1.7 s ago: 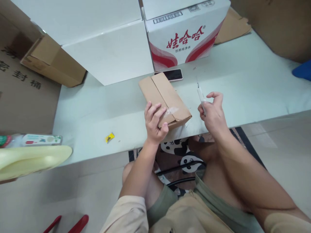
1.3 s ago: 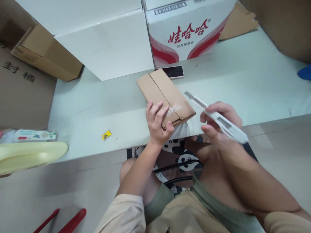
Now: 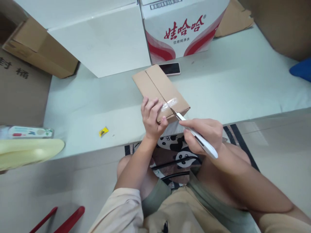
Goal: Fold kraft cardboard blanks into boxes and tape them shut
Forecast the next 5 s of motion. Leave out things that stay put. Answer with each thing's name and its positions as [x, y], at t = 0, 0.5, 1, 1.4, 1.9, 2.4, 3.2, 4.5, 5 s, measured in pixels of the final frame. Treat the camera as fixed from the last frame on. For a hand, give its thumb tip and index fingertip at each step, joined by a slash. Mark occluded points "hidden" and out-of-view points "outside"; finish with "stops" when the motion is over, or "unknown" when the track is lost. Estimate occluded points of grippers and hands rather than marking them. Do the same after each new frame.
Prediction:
white utility knife: [195, 134] [190, 129] [186, 132] [185, 125] [191, 134] [201, 100] [195, 91] stops
small kraft cardboard box: [161, 95] [161, 94] [159, 94] [161, 94] [162, 94] [156, 96] [155, 89] [163, 110] [165, 98]
left hand: [165, 116]/[163, 104] [164, 117]/[163, 104] [164, 118]/[163, 104] [164, 117]/[163, 105] [165, 118]/[164, 104] [162, 122]/[152, 105] [134, 108]/[130, 102] unknown
right hand: [187, 128]/[179, 126] [184, 126]/[174, 123] [182, 126]/[172, 124] [177, 120]/[169, 118] [184, 126]/[176, 126] [192, 106]/[194, 92] [174, 115]/[180, 91] [203, 97]/[196, 92] [195, 93]/[186, 90]

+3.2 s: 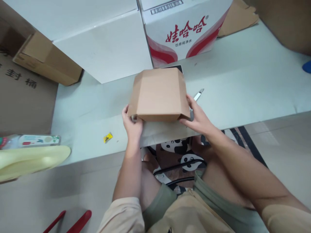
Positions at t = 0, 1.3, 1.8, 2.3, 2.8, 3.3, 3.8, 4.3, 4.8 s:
white utility knife: [196, 98] [196, 98] [196, 98] [196, 98] [196, 98] [196, 98] [196, 98] [196, 98] [185, 106]
small kraft cardboard box: [159, 95] [160, 119] [162, 104] [175, 107] [176, 129] [169, 117] [213, 73] outside [240, 15]
right hand: [179, 120]/[184, 95] [210, 101]/[202, 96] [201, 97]/[191, 93] unknown

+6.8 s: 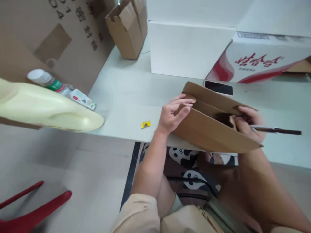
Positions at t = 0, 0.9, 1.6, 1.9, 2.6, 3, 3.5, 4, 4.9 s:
white utility knife: [270, 130] [289, 128] outside outside outside outside outside outside outside
small kraft cardboard box: [216, 122] [201, 118] [212, 100] [242, 111] [234, 125] [243, 128] [245, 129] [243, 128] [243, 128]
left hand: [190, 109]/[194, 108] [188, 99]/[184, 98] [199, 105]/[197, 110] [209, 113]/[205, 127] [230, 122]/[225, 110] [252, 134]/[236, 117] [255, 137]/[244, 119] [250, 136]/[241, 122] [251, 136]/[242, 123]
right hand: [233, 117]/[237, 112] [247, 121]/[240, 120] [290, 134]/[278, 111] [294, 139]/[275, 122] [281, 138]/[266, 133] [307, 138]/[308, 130] outside [290, 147]/[275, 139] [297, 152]/[277, 145]

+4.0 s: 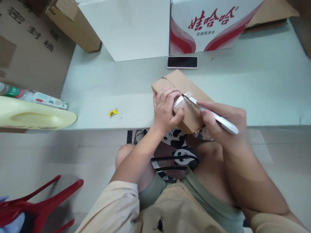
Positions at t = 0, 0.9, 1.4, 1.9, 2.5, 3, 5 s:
white utility knife: [212, 115] [214, 119] [231, 95] [214, 95] stops
small kraft cardboard box: [184, 101] [183, 101] [184, 101] [162, 97] [167, 95] [169, 90] hidden
left hand: [184, 107]/[180, 96] [183, 108]/[180, 97] [176, 107]/[174, 94] [132, 94]/[143, 88] [136, 96]/[140, 91] [146, 101]/[147, 96] unknown
right hand: [202, 111]/[194, 106] [206, 114]/[196, 111] [219, 98]/[224, 87] [192, 116]/[196, 104] [187, 116]/[192, 88] [188, 107]/[193, 91] [222, 85]/[200, 88]

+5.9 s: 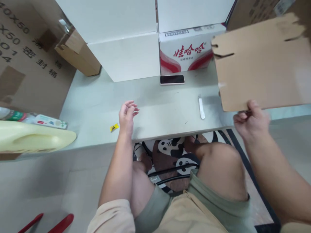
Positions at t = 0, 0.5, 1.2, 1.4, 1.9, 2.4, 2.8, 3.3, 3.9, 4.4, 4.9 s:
white utility knife: [201, 107] [201, 107] [193, 109] [164, 107] [87, 93] [39, 78] [71, 91] [116, 89] [192, 85] [209, 82] [205, 88]
small kraft cardboard box: [262, 65] [247, 56] [232, 48] stops
small kraft cardboard box: [79, 54] [79, 54] [79, 54] [79, 54] [79, 54] [61, 85] [81, 88] [143, 98] [163, 94] [169, 95] [166, 99]
left hand: [133, 107]/[133, 102] [147, 106]/[146, 102] [146, 109]/[146, 105] [138, 111]/[140, 109] [116, 107]/[118, 108] [104, 108]/[105, 110] [87, 114]/[89, 116] [113, 100]/[120, 92] [126, 95]/[134, 106] [127, 102]/[133, 115] [145, 99]/[133, 92]

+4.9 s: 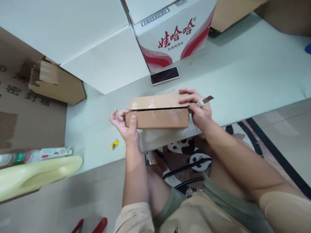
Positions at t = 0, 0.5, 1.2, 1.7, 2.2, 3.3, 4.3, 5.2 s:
white utility knife: [201, 104] [200, 98] [191, 115] [184, 125] [189, 105] [194, 130] [184, 133] [183, 109]
small kraft cardboard box: [158, 111] [149, 105] [155, 94] [150, 104] [148, 108] [152, 104] [156, 99] [142, 106]
left hand: [134, 117]/[120, 109] [117, 116]/[119, 112] [140, 115]/[147, 114] [140, 126]/[140, 116] [147, 128]/[153, 122] [169, 127]/[166, 125] [167, 126]/[164, 124] [128, 134]/[130, 128]
right hand: [186, 103]/[179, 104] [188, 99]/[182, 96] [177, 117]/[169, 100] [171, 126]/[161, 117] [188, 97]/[190, 101] [179, 127]/[176, 128] [173, 125]/[173, 131] [180, 116]/[178, 108]

